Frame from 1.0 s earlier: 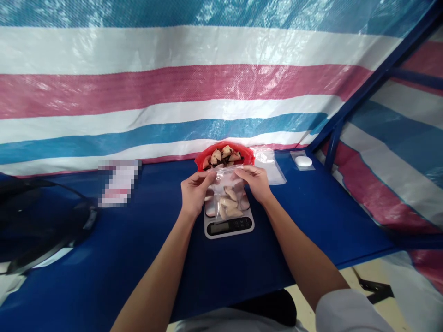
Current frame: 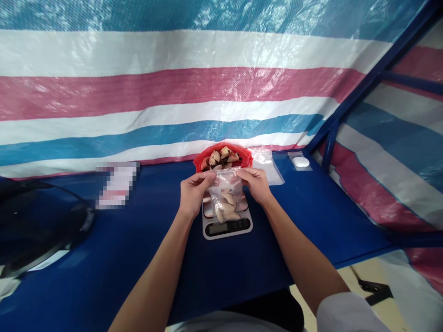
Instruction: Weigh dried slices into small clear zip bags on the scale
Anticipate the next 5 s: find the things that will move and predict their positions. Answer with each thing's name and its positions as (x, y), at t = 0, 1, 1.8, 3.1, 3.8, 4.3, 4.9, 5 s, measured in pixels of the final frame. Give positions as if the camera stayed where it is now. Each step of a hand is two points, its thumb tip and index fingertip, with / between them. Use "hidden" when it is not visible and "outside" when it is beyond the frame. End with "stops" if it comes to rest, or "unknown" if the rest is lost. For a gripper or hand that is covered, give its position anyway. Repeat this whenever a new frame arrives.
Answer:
left hand: (216, 176)/(214, 179) (220, 178)/(217, 180) (220, 179)/(217, 183) (222, 181)/(219, 185) (222, 181)/(221, 185) (221, 179)/(219, 181) (223, 179)/(222, 180) (224, 180)/(223, 181)
right hand: (236, 172)/(234, 176) (234, 173)/(234, 181) (231, 176)/(230, 181) (228, 179)/(228, 180) (227, 180)/(227, 182) (232, 177)/(231, 185) stops

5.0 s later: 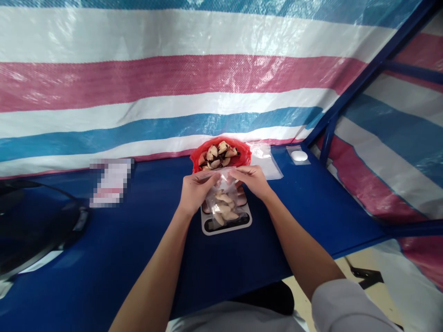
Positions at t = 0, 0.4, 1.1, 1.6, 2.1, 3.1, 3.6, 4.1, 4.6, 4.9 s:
clear zip bag of dried slices: (224, 199) (223, 199) (223, 198) (214, 192) (169, 180) (169, 172) (154, 171) (149, 170) (149, 174) (149, 174)
left hand: (222, 175)/(221, 176) (218, 174)/(218, 175) (217, 173)/(216, 174) (203, 167)/(205, 169) (160, 159)/(163, 161) (167, 186)/(167, 175) (152, 183)/(155, 173) (156, 180)/(160, 172) (188, 188)/(189, 179) (192, 193)/(193, 180)
right hand: (230, 172)/(229, 179) (231, 171)/(230, 178) (228, 172)/(227, 179) (223, 165)/(220, 164) (178, 159)/(176, 165) (176, 184)/(173, 179) (163, 182)/(159, 179) (168, 184)/(163, 178) (238, 182)/(231, 176) (253, 185)/(249, 176)

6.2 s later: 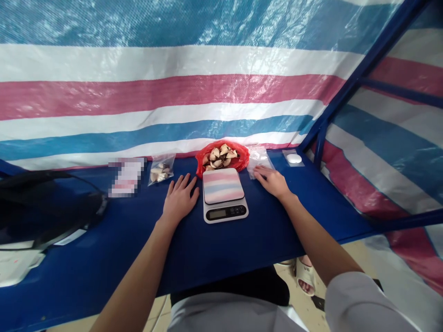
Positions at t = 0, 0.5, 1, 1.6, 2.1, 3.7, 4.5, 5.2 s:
clear zip bag: (259, 161) (259, 162) (260, 163) (228, 163) (213, 166) (205, 178) (210, 168) (209, 165)
left hand: (196, 189)/(196, 178) (195, 188)/(195, 179) (214, 169)/(216, 166) (217, 158)/(218, 159) (204, 155)/(198, 145) (206, 157)/(206, 168) (221, 172)/(209, 149) (215, 168)/(209, 150)
right hand: (255, 173)/(252, 171) (257, 171)/(254, 170) (258, 153)/(251, 154) (242, 147)/(235, 151) (231, 146)/(225, 148) unknown

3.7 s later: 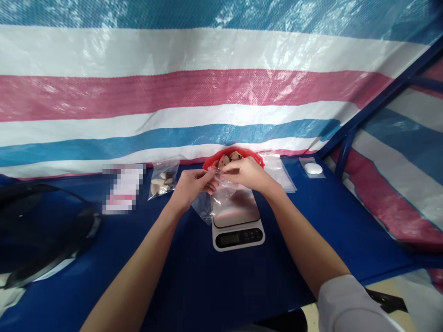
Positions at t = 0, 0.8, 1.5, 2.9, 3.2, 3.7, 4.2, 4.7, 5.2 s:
clear zip bag: (216, 196) (223, 183) (221, 178) (206, 176) stops
left hand: (219, 171)/(217, 183) (235, 188)/(221, 159) (227, 182)/(220, 160) (215, 174)/(208, 155) stops

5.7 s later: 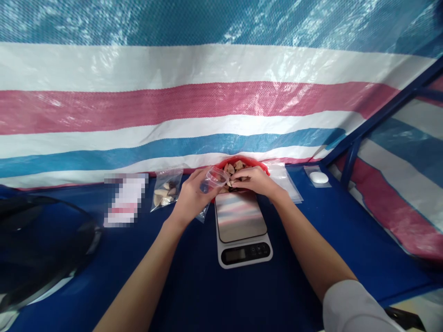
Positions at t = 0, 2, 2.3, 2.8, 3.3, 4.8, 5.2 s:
clear zip bag: (210, 188) (216, 200) (216, 194) (212, 187) (213, 187) (220, 191) (221, 195)
pinch of dried slices: (231, 183) (223, 190) hidden hidden hidden hidden hidden
pale dried slices: hidden hidden hidden hidden (239, 169) (230, 180) (226, 185)
left hand: (221, 186)/(216, 167) (232, 199)/(229, 171) (230, 196)/(226, 169) (222, 186)/(216, 167) (223, 187)/(218, 167) (233, 197)/(229, 169) (235, 199)/(233, 171)
right hand: (232, 185)/(230, 184) (225, 191)/(220, 195) (233, 183)/(225, 180) (245, 171)/(237, 167) (240, 170)/(234, 166) (235, 185)/(227, 177) (227, 188)/(223, 191)

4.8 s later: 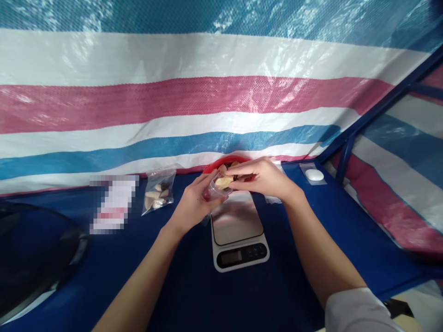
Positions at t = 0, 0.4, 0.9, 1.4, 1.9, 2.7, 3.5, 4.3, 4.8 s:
clear zip bag: (214, 193) (215, 197) (211, 199) (211, 199) (209, 202) (242, 209) (238, 205) stops
pale dried slices: (224, 182) (220, 187) (214, 187) hidden hidden hidden hidden hidden hidden
left hand: (228, 198)/(223, 169) (230, 200)/(228, 172) (229, 197)/(225, 172) (225, 197)/(217, 167) (215, 182)/(215, 182) (228, 210)/(227, 194) (204, 222)/(202, 203) stops
right hand: (229, 187)/(221, 179) (222, 190)/(217, 192) (221, 190)/(213, 189) (221, 188)/(214, 190) (220, 190)/(216, 190) (261, 197)/(256, 192) (275, 204)/(268, 197) (267, 212)/(261, 196) (267, 212)/(262, 196)

